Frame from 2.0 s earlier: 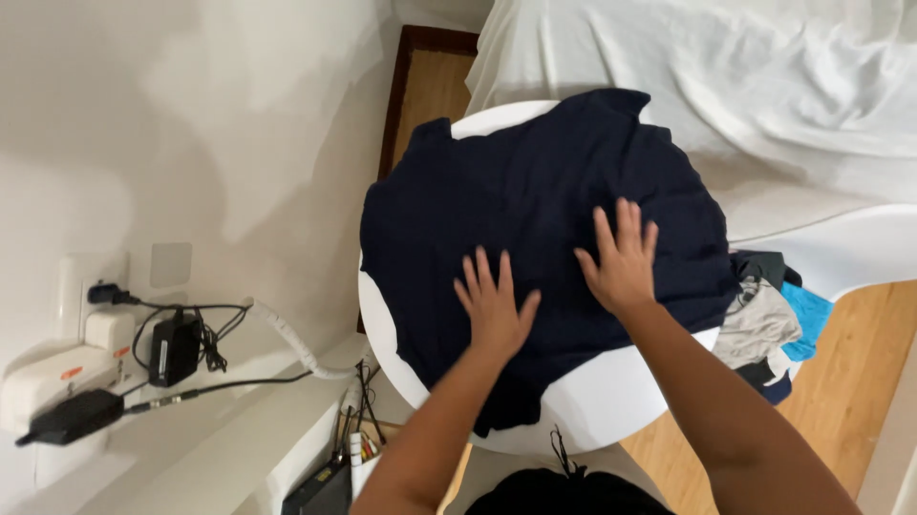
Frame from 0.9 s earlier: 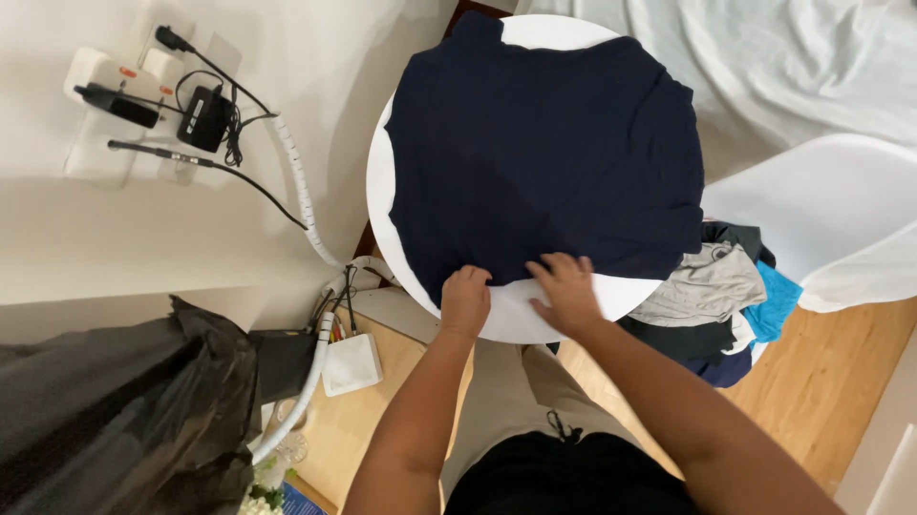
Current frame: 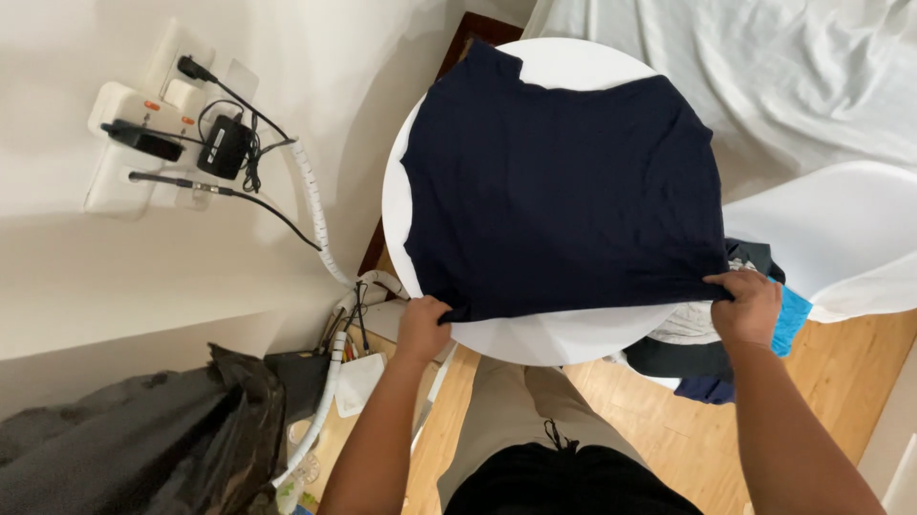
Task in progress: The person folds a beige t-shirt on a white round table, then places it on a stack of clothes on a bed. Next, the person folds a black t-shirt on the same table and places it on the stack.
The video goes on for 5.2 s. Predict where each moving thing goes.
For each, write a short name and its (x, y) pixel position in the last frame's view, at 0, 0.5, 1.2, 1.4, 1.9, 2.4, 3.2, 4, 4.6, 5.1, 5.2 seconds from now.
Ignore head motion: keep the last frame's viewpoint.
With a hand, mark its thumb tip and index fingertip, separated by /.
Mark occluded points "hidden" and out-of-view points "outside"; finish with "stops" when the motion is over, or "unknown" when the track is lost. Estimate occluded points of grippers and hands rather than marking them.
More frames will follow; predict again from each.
dark navy t-shirt: (559, 193) (567, 155) (570, 171) (571, 176) (566, 180) (562, 176) (572, 201) (545, 187) (541, 183) (543, 193) (545, 200)
left hand: (442, 322)/(448, 308) (442, 175)/(423, 151) (514, 260)/(457, 214) (517, 268)/(460, 215) (518, 277)/(458, 223) (518, 274)/(460, 220) (454, 237)/(483, 245) (421, 241)/(409, 230) (477, 279)/(458, 244) (441, 190)/(439, 181) (437, 172)/(435, 164)
right hand: (728, 294)/(712, 283) (712, 191)/(737, 168) (615, 230)/(665, 193) (604, 246)/(661, 196) (606, 251)/(663, 196) (612, 244)/(665, 191) (503, 213)/(504, 213) (488, 253)/(489, 236) (548, 252)/(532, 231) (535, 178)/(534, 175) (534, 160)/(534, 157)

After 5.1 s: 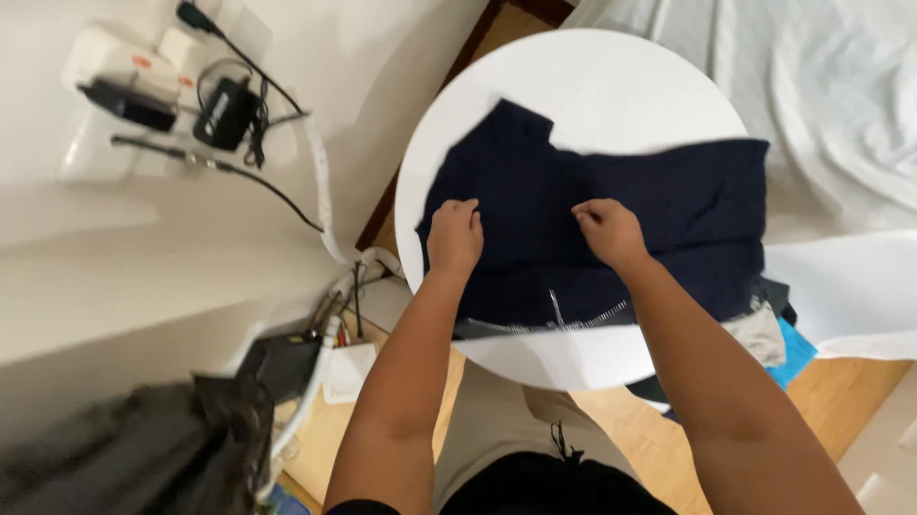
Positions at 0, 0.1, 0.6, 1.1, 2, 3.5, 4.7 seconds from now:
dark navy t-shirt: (587, 236) (587, 243) (589, 251) (600, 243) (612, 281) (594, 280) (589, 255)
left hand: (478, 216)/(477, 205) (476, 195)/(474, 185) (468, 177)/(463, 172) (452, 198)/(451, 194) (507, 308)/(510, 296) (595, 242)/(594, 231) (557, 291)/(536, 254)
right hand: (580, 218)/(578, 213) (581, 198)/(580, 194) (550, 171)/(572, 140) (560, 188)/(564, 178) (571, 316)/(550, 298) (728, 205)/(719, 193) (644, 267)/(658, 227)

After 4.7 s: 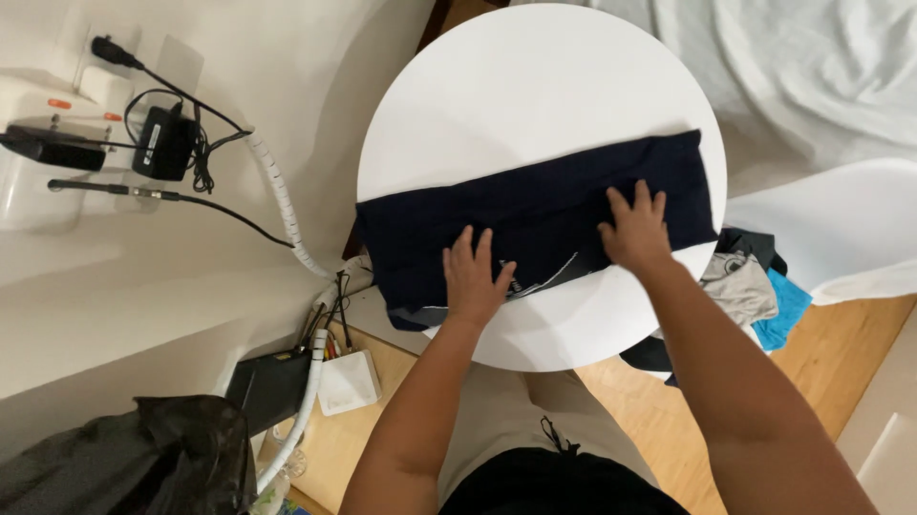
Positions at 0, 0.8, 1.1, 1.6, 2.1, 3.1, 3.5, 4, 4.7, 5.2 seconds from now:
dark navy t-shirt: (542, 226) (545, 204) (561, 197) (546, 205) (526, 226) (554, 170) (543, 179) (526, 216) (527, 233) (554, 173)
left hand: (511, 265)/(485, 230) (515, 261)/(497, 216) (517, 190)/(527, 168) (530, 191)/(535, 164) (511, 195)/(497, 160) (541, 167)/(541, 123) (520, 353)/(509, 313) (490, 376)/(510, 351) (494, 374)/(505, 360) (517, 157)/(529, 155)
right hand: (601, 232)/(611, 190) (621, 206)/(631, 164) (622, 271)/(648, 251) (540, 312)/(553, 301) (559, 236)/(549, 218) (577, 161)/(575, 111) (533, 351)/(544, 314) (567, 381)/(552, 353) (587, 375)/(573, 356) (623, 170)/(608, 163)

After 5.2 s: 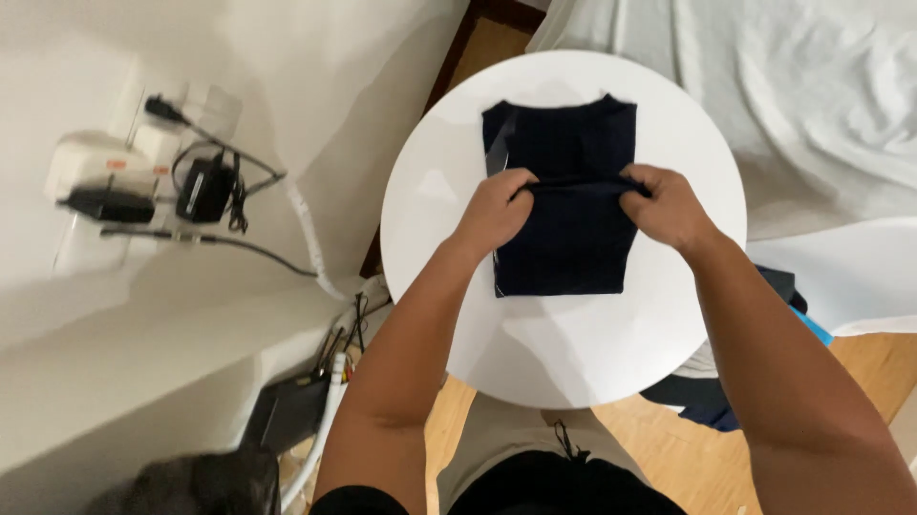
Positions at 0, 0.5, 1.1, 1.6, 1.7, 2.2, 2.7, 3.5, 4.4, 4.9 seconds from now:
dark navy t-shirt: (562, 207) (569, 209) (570, 218) (563, 265) (560, 264) (552, 272) (556, 273) (549, 220) (567, 268) (630, 363)
left hand: (524, 195)/(536, 191) (540, 173)/(543, 143) (562, 244)/(564, 207) (556, 302)/(558, 261) (551, 336)/(554, 294) (505, 351)/(514, 341) (503, 304)/(507, 287) (529, 233)/(512, 199) (506, 265)/(508, 247) (476, 294)/(534, 306)
right hand: (630, 203)/(614, 195) (615, 162)/(620, 134) (587, 228)/(595, 196) (580, 281)/(588, 246) (576, 316)/(583, 281) (596, 348)/(589, 331) (632, 305)/(627, 289) (564, 231)/(567, 199) (600, 279)/(591, 264) (713, 412)/(688, 387)

